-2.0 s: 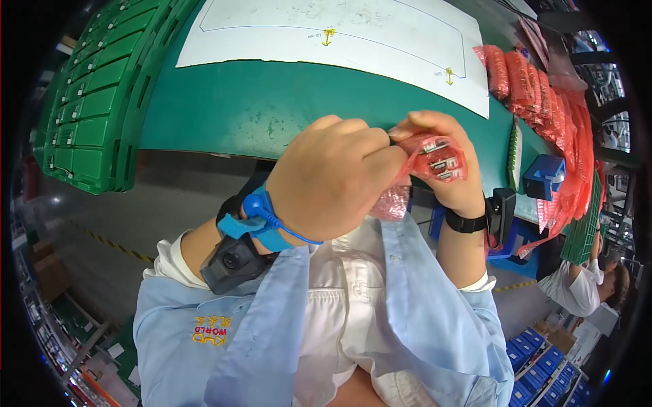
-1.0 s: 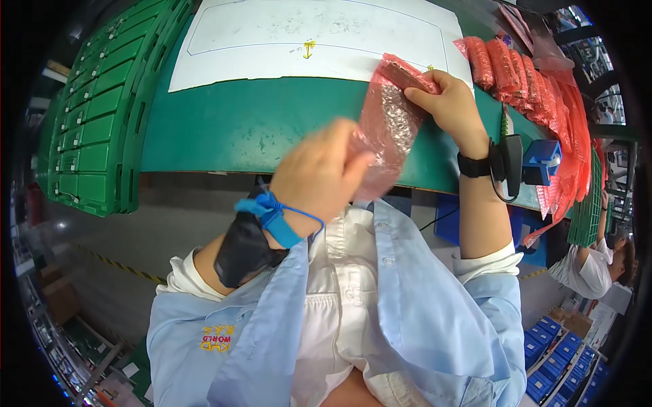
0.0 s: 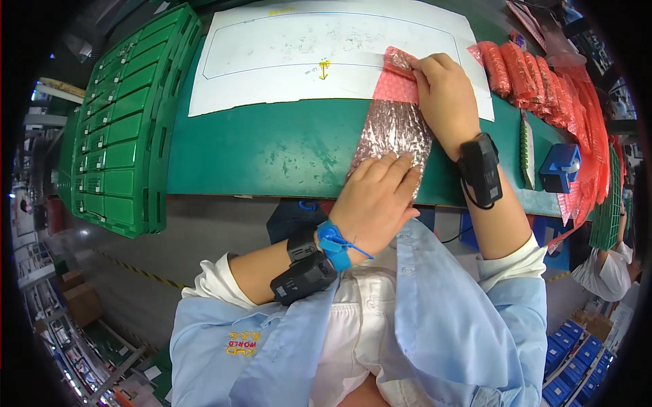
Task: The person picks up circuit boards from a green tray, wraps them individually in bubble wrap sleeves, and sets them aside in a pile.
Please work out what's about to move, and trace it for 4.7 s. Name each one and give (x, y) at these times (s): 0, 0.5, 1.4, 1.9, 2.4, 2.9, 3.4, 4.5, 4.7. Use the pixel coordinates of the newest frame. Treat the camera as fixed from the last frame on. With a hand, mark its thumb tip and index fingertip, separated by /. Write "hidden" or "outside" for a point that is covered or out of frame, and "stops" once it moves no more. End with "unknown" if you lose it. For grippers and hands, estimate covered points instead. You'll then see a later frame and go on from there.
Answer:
pink bubble wrap strip: (395, 120) (349, 161) (341, 196) (336, 214) (341, 209) (346, 204) (350, 195) (371, 167) (378, 163)
left hand: (413, 215)/(420, 171) (301, 268)/(294, 223) (75, 263)/(70, 249) (72, 241)/(63, 228) (71, 214)/(63, 195) (73, 197)/(69, 170) (68, 185)/(61, 167) (225, 51)/(217, 43) (222, 53)/(201, 37)
right hand: (412, 74)/(417, 60) (364, 121)/(376, 70) unknown

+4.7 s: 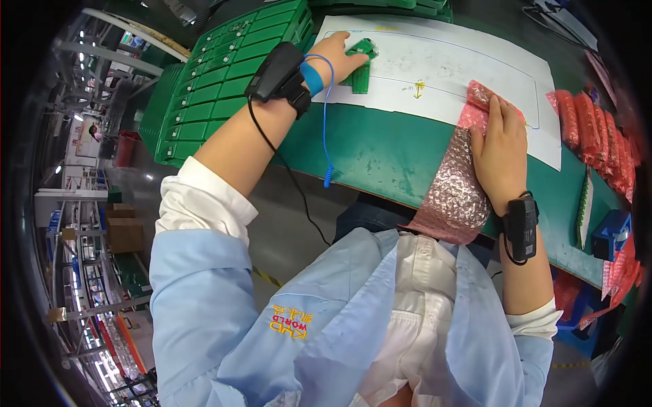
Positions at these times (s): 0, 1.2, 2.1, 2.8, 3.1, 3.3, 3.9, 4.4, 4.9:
pink bubble wrap strip: (463, 171) (487, 175) (490, 146) (475, 170) (477, 173) (487, 173) (471, 169) (459, 168) (478, 166)
green circuit board: hidden (520, 119) (503, 94) hidden hidden hidden hidden hidden hidden
green circuit board: hidden (375, 71) (375, 71) (375, 71) (375, 71) (375, 71) (375, 71) (373, 56) (503, 132)
left hand: (363, 58)/(345, 40) (514, 106)/(510, 101) (498, 88)/(496, 83) (487, 133)/(492, 122) (488, 138)/(491, 127) (487, 136)/(489, 122) (464, 133)/(463, 120) (460, 129)/(464, 113) (473, 132)/(481, 99)
right hand: (480, 128)/(495, 98) (529, 130)/(527, 117) (516, 101)/(522, 97) (503, 143)/(508, 135) (502, 147)/(508, 134) (503, 139)/(507, 128) (383, 70)/(386, 51) (378, 63)/(386, 61) (512, 127)/(512, 110)

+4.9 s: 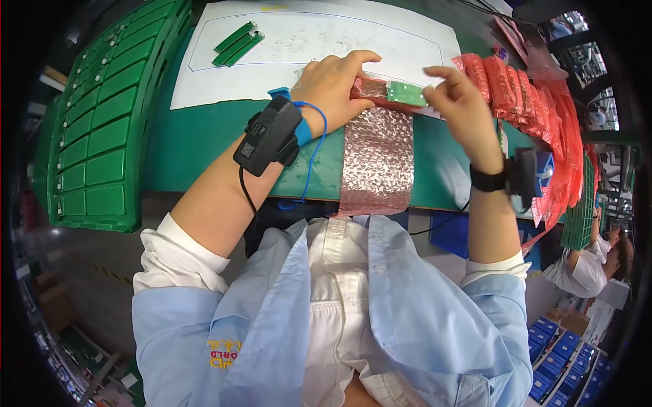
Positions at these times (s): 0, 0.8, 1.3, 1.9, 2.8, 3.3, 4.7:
pink bubble wrap strip: (379, 146) (381, 145) (375, 147) (377, 149) (383, 153) (386, 161) (399, 159)
green circuit board: (405, 95) (387, 78) (381, 89) (385, 88) (385, 114) hidden hidden
green circuit board: (233, 49) (233, 49) (233, 49) (233, 49) (233, 49) (233, 49) (252, 39)
left hand: (368, 103)/(378, 61) (369, 102)/(381, 57) (363, 100)/(376, 60) (371, 102)/(381, 63) (373, 113)/(372, 95) (368, 143)/(371, 134) (307, 51)/(297, 29)
right hand: (424, 91)/(422, 70) (406, 67)/(415, 63) (397, 74)/(403, 76) (385, 85)/(410, 81) (398, 119)/(400, 101) (399, 148)/(407, 131) (419, 131)/(415, 118)

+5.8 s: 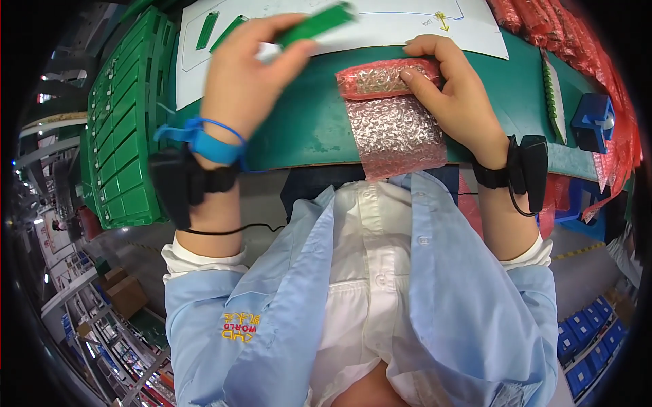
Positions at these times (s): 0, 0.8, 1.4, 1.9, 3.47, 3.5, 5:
pink bubble wrap strip: (393, 114) (392, 117) (395, 119) (407, 121) (392, 126) (392, 127) (376, 138)
green circuit board: (316, 24) (351, 45) (381, 77) (384, 80) (383, 118) (382, 118) hidden
left hand: (308, 48)/(302, 23) (342, 45)/(334, 8) (389, 63)/(402, 12) (386, 92)/(405, 69) (376, 125)/(374, 93) (375, 128)/(372, 96) (356, 142)/(355, 113)
right hand: (406, 69)/(406, 48) (406, 74)/(410, 61) (405, 73)/(407, 62) (416, 67)/(411, 63) (413, 111)/(399, 91) (413, 113)/(400, 94) (396, 141)/(386, 113)

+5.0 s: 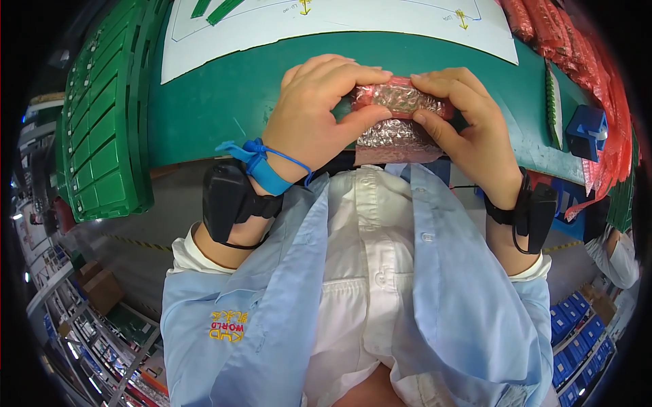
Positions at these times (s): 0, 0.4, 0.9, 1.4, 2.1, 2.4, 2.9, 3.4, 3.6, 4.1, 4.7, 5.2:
pink bubble wrap strip: (399, 110) (382, 100) (388, 107) (393, 114) (419, 122) (418, 124) (411, 115) (415, 103) (409, 104) (395, 107) (387, 107) (383, 113)
green circuit board: (225, 9) (225, 9) (222, 10) (400, 67) (406, 86) (407, 92) (395, 89) (404, 111) (404, 115) hidden hidden hidden
left hand: (373, 112)/(378, 78) (366, 109)/(363, 70) (202, 30)/(184, 26) (360, 53)/(357, 47) (405, 86)/(399, 73) (413, 100)/(401, 82) (406, 105)/(404, 73) (404, 118)/(407, 90) (390, 117)/(402, 78) (374, 109)/(384, 85) (365, 100)/(367, 66) (192, 10)/(174, 0)
right hand: (421, 116)/(415, 82) (400, 96)/(395, 68) unknown

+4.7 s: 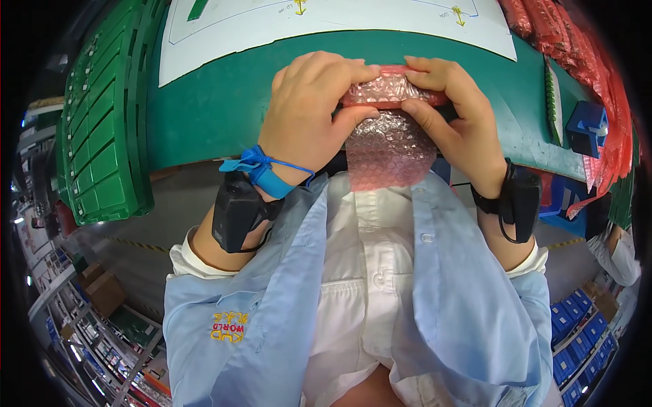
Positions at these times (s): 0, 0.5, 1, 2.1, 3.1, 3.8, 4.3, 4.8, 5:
pink bubble wrap strip: (390, 114) (386, 120) (386, 122) (407, 129) (405, 128) (405, 103) (412, 87) (414, 87) (417, 88)
green circuit board: (198, 9) (198, 10) outside (405, 85) (392, 103) hidden hidden hidden hidden
left hand: (369, 107)/(370, 74) (198, 15)/(181, 5) (211, 3)/(191, 1) (392, 82)/(394, 66) (392, 107)/(389, 74) (378, 106)/(388, 86) (391, 113)/(393, 78) (393, 101)/(386, 91) (395, 105)/(395, 86)
right hand: (409, 106)/(411, 74) (406, 112)/(410, 80) (411, 112)/(416, 81) (413, 111)/(446, 33) (422, 100)/(422, 54) (420, 141)/(422, 121) (435, 100)/(453, 105) (420, 106)/(431, 71) (424, 103)/(420, 60)

